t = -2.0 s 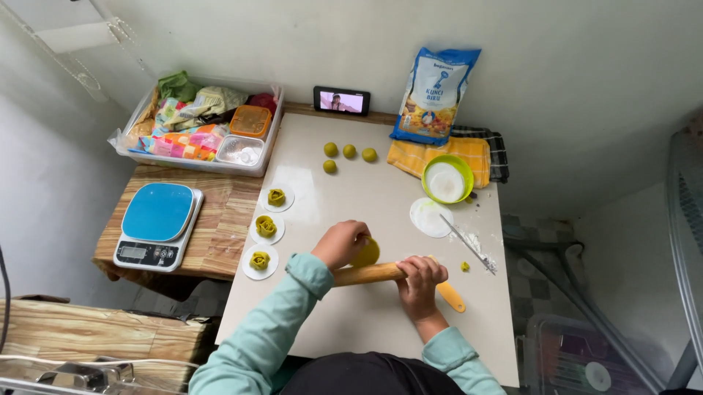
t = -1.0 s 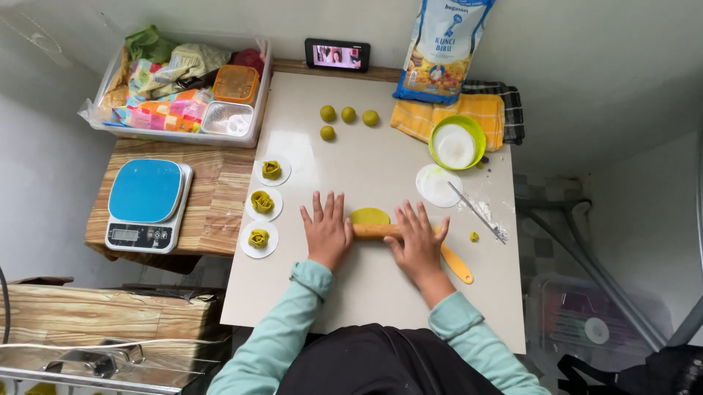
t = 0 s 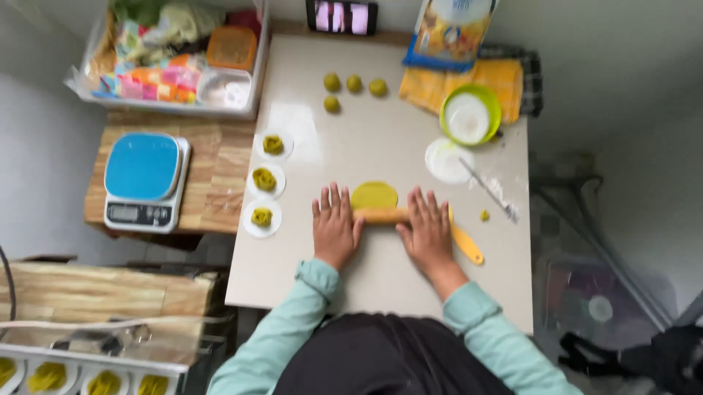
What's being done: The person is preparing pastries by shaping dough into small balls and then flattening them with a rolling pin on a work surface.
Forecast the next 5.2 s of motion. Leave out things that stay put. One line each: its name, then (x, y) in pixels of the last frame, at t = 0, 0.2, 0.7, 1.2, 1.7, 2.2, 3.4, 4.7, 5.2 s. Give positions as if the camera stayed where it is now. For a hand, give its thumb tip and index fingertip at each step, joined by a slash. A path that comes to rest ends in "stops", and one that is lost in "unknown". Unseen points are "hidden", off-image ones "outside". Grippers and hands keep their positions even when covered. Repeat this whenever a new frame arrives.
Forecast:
wooden rolling pin: (387, 215) (385, 205) (382, 186) (382, 204) (382, 182) (382, 206) (381, 194) (380, 188) (383, 209)
left hand: (366, 218)/(347, 188) (365, 195)/(344, 167) (366, 165)/(336, 133) (370, 202)/(342, 170) (368, 159)/(335, 129) (375, 211)/(345, 177) (374, 189)/(344, 157) (373, 179)/(345, 149) (377, 221)/(350, 187)
right hand: (399, 226)/(410, 195) (399, 199)/(406, 173) (394, 167)/(403, 140) (395, 203)/(407, 175) (389, 161)/(404, 130) (394, 209)/(409, 179) (392, 184)/(403, 159) (393, 175)/(399, 153) (396, 214)/(407, 185)

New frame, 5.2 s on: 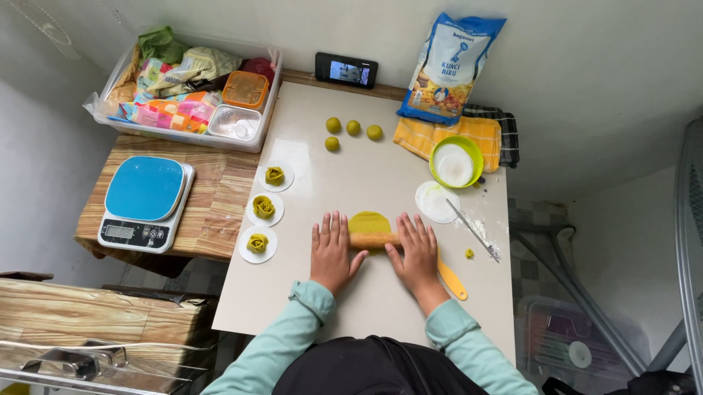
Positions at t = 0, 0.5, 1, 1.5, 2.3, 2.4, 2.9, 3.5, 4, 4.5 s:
wooden rolling pin: (375, 240) (373, 229) (374, 225) (373, 239) (375, 225) (374, 222) (375, 227) (376, 242) (375, 243) (374, 228)
left hand: (369, 252)/(345, 218) (368, 229)/(344, 197) (368, 214)/(343, 186) (367, 250)/(347, 219) (368, 222)/(346, 194) (367, 214)/(345, 188) (366, 222)/(347, 198) (366, 258)/(350, 226) (367, 257)/(350, 224) (367, 224)/(349, 196)
right hand: (387, 246)/(398, 219) (389, 220)/(396, 200) (389, 207)/(393, 190) (391, 239)/(396, 216) (390, 213)/(393, 194) (390, 207)/(393, 188) (391, 214)/(394, 198) (390, 247)/(398, 223) (389, 246)/(397, 223) (390, 214)/(393, 199)

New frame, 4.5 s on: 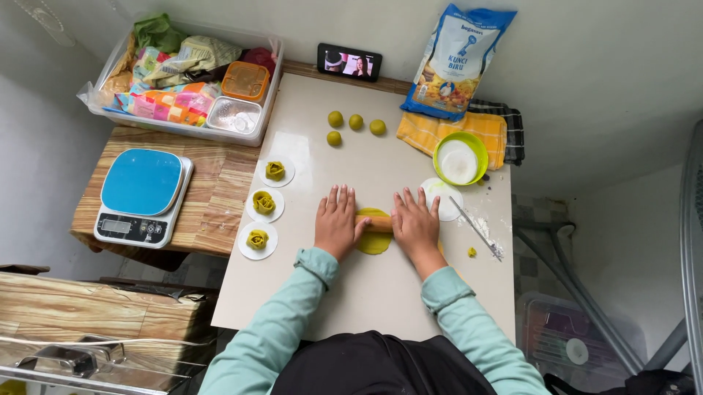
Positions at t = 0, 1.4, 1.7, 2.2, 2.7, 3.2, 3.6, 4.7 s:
wooden rolling pin: (377, 224) (381, 245) stops
left hand: (370, 220)/(352, 191) (369, 259)/(354, 226) stops
right hand: (392, 211)/(396, 195) (393, 253)/(399, 229) stops

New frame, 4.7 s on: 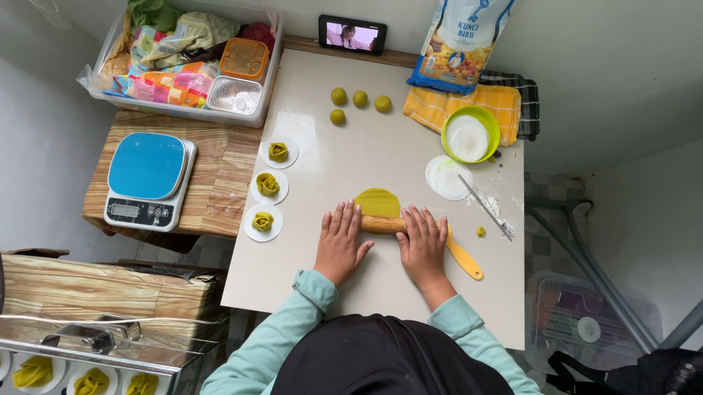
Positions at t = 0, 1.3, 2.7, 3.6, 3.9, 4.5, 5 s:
wooden rolling pin: (386, 225) (385, 223) (388, 235) (426, 201) (428, 199) (444, 193) (444, 193)
right hand: (398, 233)/(402, 212) (394, 228)/(402, 206) (405, 250)/(407, 229) (432, 223)/(443, 208) (432, 221)/(441, 202) (379, 204)/(383, 191) (377, 194)/(379, 185)

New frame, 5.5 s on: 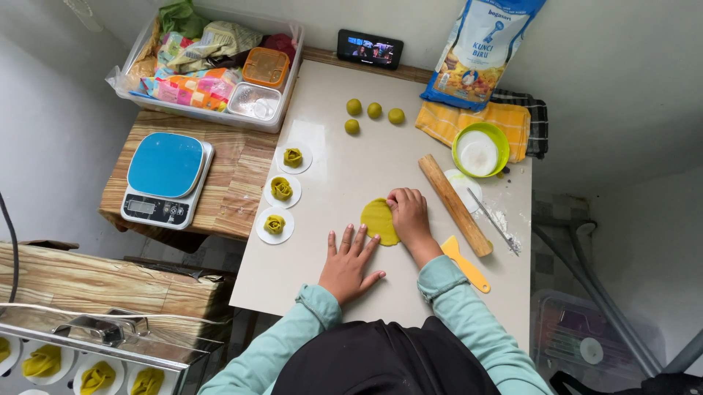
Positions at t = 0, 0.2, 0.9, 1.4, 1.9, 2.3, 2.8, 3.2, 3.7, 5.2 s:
flat yellow-green dough piece: (383, 222) (384, 222) (383, 236) (377, 235) (369, 230) stops
left hand: (385, 272)/(378, 237) (385, 273)/(379, 236) (373, 255)/(359, 222) (356, 219)/(355, 209) (369, 250)/(359, 219) (372, 252)/(358, 215) (374, 252)/(360, 218) (372, 250)/(358, 216) (371, 238)/(355, 205) (373, 231)/(365, 204)
right hand: (386, 200)/(390, 199) (378, 204)/(385, 200) (389, 234)/(388, 235) (405, 231)/(411, 212) (375, 244)/(380, 218) (375, 247)/(380, 221) (374, 247)/(381, 221) (381, 246)/(381, 224) (466, 280)/(464, 270) (468, 284)/(472, 274)

